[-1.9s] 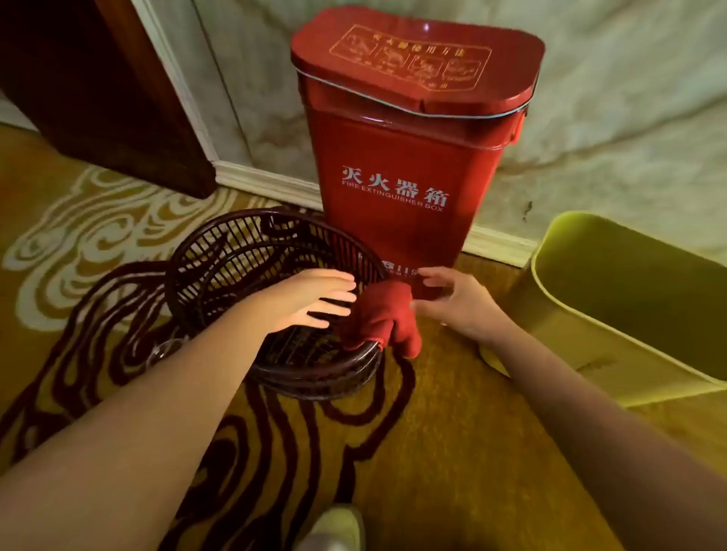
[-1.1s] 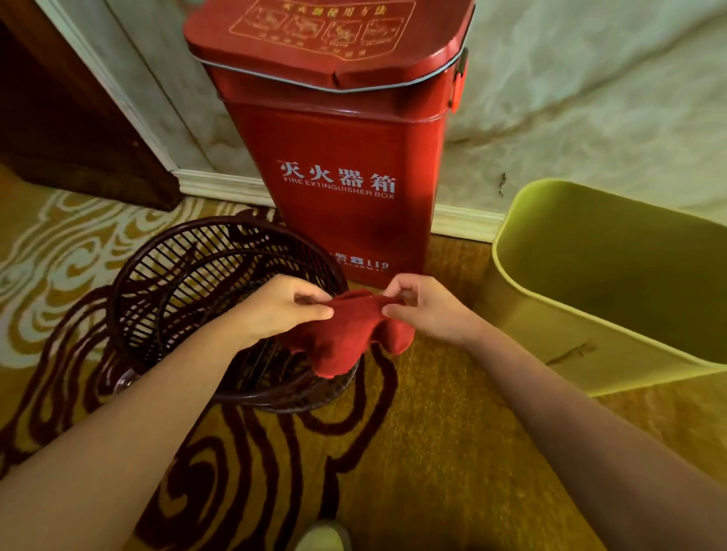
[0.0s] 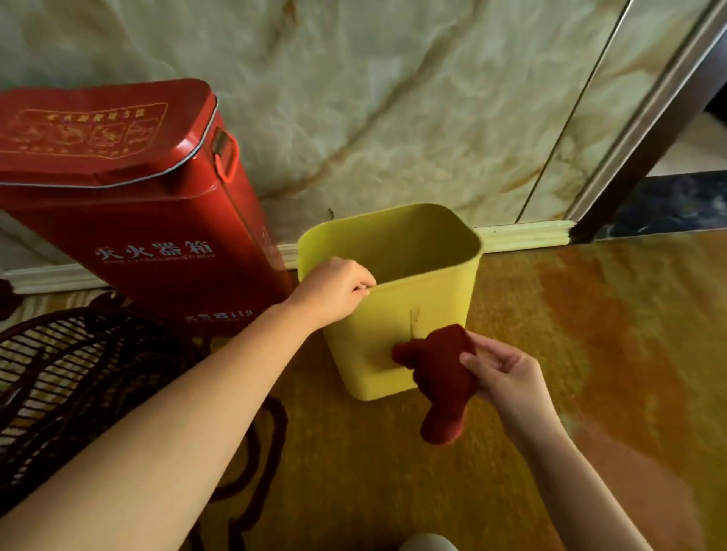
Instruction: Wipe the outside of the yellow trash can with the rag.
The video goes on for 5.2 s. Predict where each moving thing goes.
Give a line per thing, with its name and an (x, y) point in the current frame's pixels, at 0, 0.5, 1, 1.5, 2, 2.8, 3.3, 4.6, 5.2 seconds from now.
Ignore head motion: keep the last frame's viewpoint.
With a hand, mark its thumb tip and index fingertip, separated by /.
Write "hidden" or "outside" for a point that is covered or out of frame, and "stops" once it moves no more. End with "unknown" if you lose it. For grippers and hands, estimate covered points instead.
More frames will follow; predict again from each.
red rag: (441, 375) (420, 322) (384, 280) (411, 320) (428, 321) (430, 287) (404, 275) (427, 322) (456, 294)
yellow plastic trash can: (392, 295) (365, 302) (376, 292) (363, 280) (364, 278) (396, 267) (359, 294) (371, 274) (399, 284)
left hand: (365, 288)/(372, 293) (319, 287)/(345, 269) (314, 288)/(350, 252) (319, 266)/(349, 232) (324, 255)/(346, 226) (350, 248)/(361, 248) (376, 235)/(400, 218) (347, 227)/(362, 211) (355, 260)/(363, 247)
right hand: (460, 358)/(456, 333) (443, 297)/(449, 274) (349, 259)/(397, 228) (402, 284)/(442, 281) (419, 285)/(444, 273) (429, 257)/(443, 234) (392, 238)/(419, 206) (419, 285)/(444, 268) (472, 259)/(473, 246)

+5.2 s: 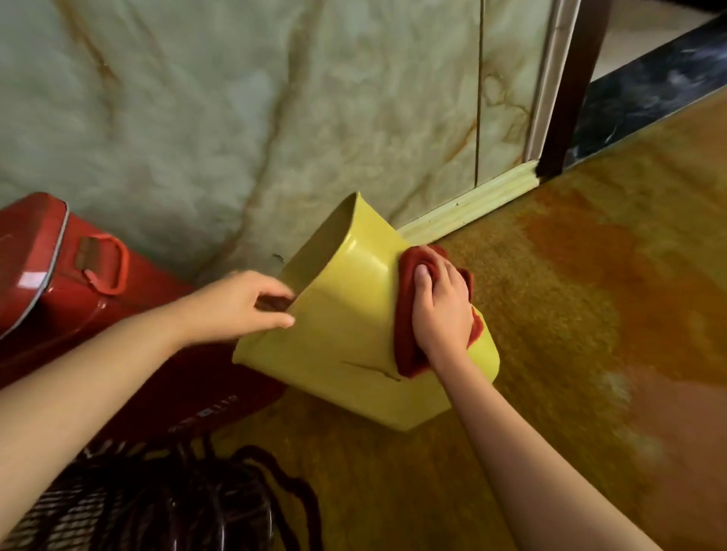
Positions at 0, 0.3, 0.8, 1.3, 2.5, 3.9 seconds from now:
red rag: (426, 309) (416, 296) (410, 333) (332, 293) (392, 303) (365, 301)
yellow plastic trash can: (363, 318) (355, 319) (330, 344) (335, 357) (353, 321) (355, 338)
left hand: (295, 322)/(301, 300) (304, 304)/(290, 313) (281, 334)/(296, 290) (282, 349)/(305, 304) (355, 286)/(353, 273) (317, 259)/(311, 271)
right hand: (426, 264)/(426, 245) (415, 252)/(415, 229) (385, 318)/(397, 287) (292, 319)/(297, 274) (386, 279)/(378, 246) (314, 301)/(333, 258)

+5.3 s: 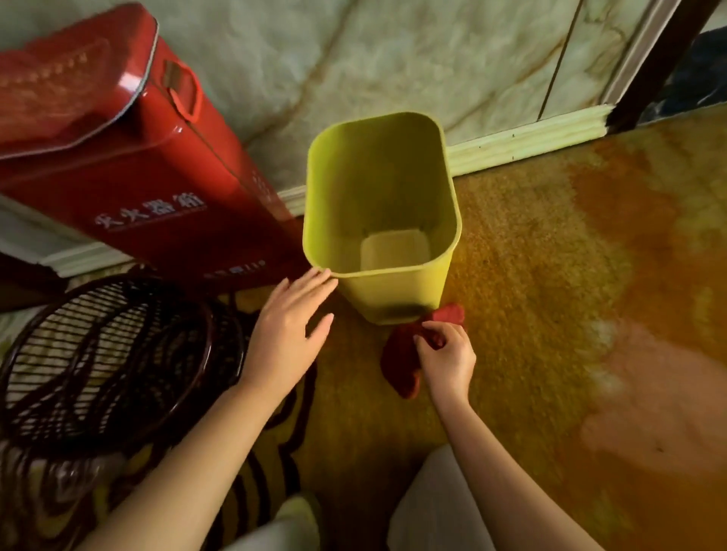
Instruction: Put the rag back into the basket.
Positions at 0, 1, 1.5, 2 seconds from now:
red rag: (413, 347) (250, 418) (78, 359) (178, 356)
left hand: (333, 316)/(337, 278) (238, 409)/(234, 377) (57, 359)/(59, 316) (163, 360)/(165, 337)
right hand: (417, 335)/(423, 323) (270, 408)/(245, 345) (128, 322)/(93, 293) (203, 344)/(190, 317)

